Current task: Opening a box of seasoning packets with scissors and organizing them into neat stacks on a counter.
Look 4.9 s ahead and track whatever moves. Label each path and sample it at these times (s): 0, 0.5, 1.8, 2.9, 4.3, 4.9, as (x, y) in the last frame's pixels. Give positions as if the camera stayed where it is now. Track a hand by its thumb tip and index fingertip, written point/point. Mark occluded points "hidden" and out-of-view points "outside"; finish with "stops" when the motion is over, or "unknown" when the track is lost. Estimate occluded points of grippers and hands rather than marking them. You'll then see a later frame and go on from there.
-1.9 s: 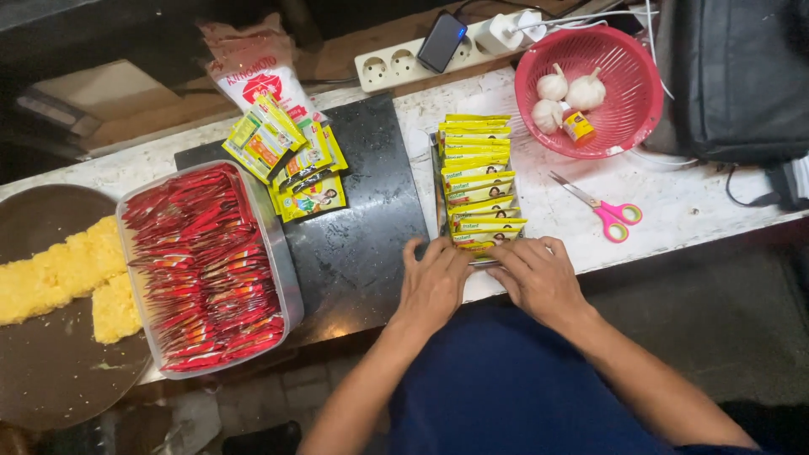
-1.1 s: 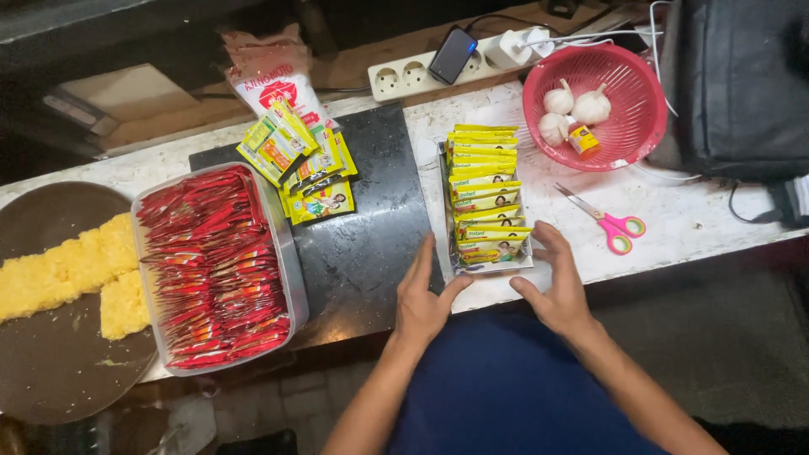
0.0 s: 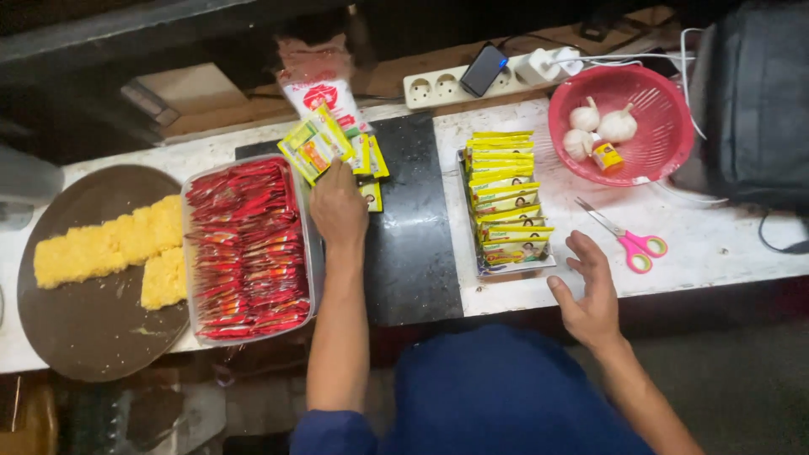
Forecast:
yellow seasoning packet: (355, 155) (404, 232) (403, 237) (403, 237) (410, 249) (534, 258)
left hand: (346, 175)/(348, 164) (397, 223)/(379, 198) (499, 161)/(468, 148) (489, 172)/(488, 154) (400, 242)/(411, 229) (517, 261)/(524, 258)
right hand: (552, 277)/(579, 238) (576, 253)/(572, 217) (590, 198)/(560, 162) (575, 184)/(535, 152) (563, 255)/(569, 226) (568, 276)/(582, 251)

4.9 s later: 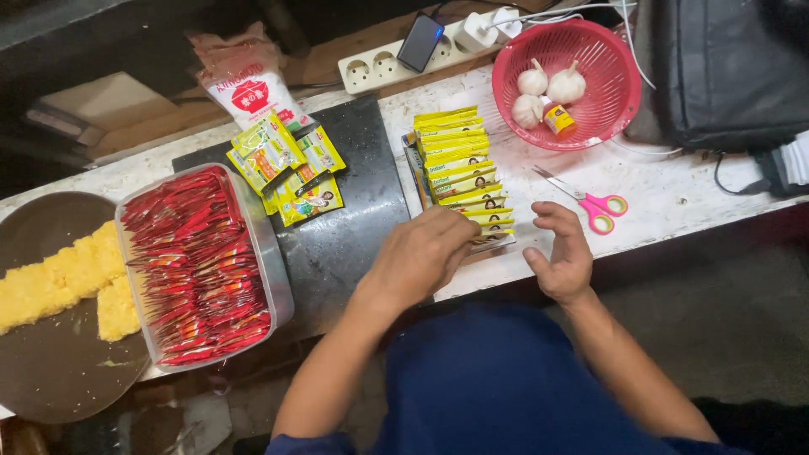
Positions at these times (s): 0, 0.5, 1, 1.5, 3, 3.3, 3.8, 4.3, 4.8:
yellow seasoning packet: (317, 154) (317, 154) (317, 154) (317, 154) (379, 184) (399, 153) (415, 162) hidden hidden
left hand: (467, 243)/(473, 240) (473, 238)/(479, 241) (465, 250)/(448, 224) (464, 254)/(449, 239) (348, 171)/(349, 153) (387, 133)/(396, 128) (393, 136)/(401, 115) (421, 178)/(409, 146) (298, 184)/(263, 151)
right hand: (525, 248)/(537, 221) (505, 236)/(512, 230) (502, 239)/(512, 224) (506, 238)/(512, 235) (537, 218)/(545, 197) (519, 211)/(527, 191) (528, 214)/(535, 202) (519, 220)/(522, 209) (517, 220)/(520, 211)

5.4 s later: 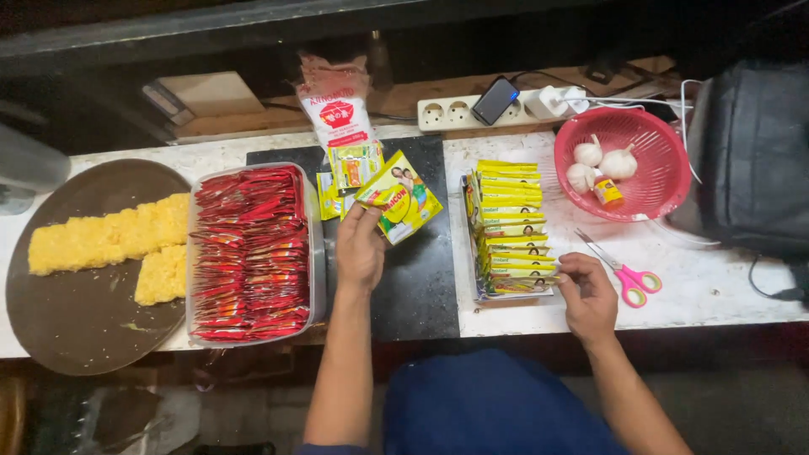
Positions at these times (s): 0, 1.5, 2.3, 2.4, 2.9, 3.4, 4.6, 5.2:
yellow seasoning packet: (399, 198) (484, 261) (480, 263) (475, 261) (475, 261) (475, 261) hidden hidden
yellow seasoning packet: (364, 215) (364, 215) (364, 215) (364, 215) (368, 225) (427, 202) (465, 207) (475, 211)
left hand: (377, 209)/(380, 189) (478, 266)/(479, 238) (497, 288)/(475, 227) (488, 275)/(464, 217) (394, 243)/(393, 231) (398, 205)/(400, 206) (474, 223)/(471, 202) (474, 236)/(469, 208)
right hand: (561, 272)/(565, 266) (495, 285)/(512, 272) (495, 271)/(499, 263) (502, 277)/(505, 270) (574, 286)/(576, 283) (506, 253)/(511, 231) (499, 204)/(469, 182) (495, 187)/(480, 194)

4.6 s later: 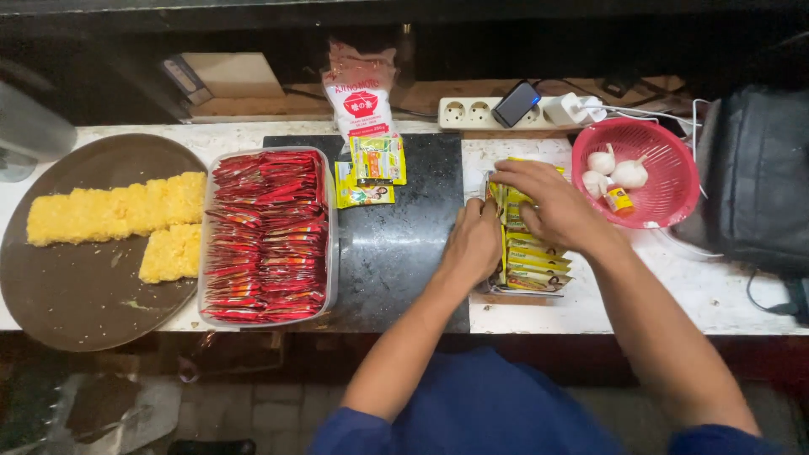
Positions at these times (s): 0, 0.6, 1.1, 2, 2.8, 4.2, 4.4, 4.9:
yellow seasoning packet: (378, 159) (378, 159) (378, 159) (385, 164) (518, 216) (500, 244) (503, 248) (499, 251)
left hand: (496, 220)/(493, 200) (490, 235)/(487, 208) (493, 232)/(496, 205) (409, 188)/(400, 177) (492, 218)/(484, 195) (497, 272)/(494, 226) (493, 283)/(495, 236) (524, 290)/(494, 242)
right hand: (524, 202)/(497, 179) (514, 189)/(498, 195) (528, 192)/(500, 183) (572, 242)/(573, 224) (510, 228)/(523, 219) (520, 263)/(511, 241) (517, 254)/(517, 223) (494, 246)/(493, 225)

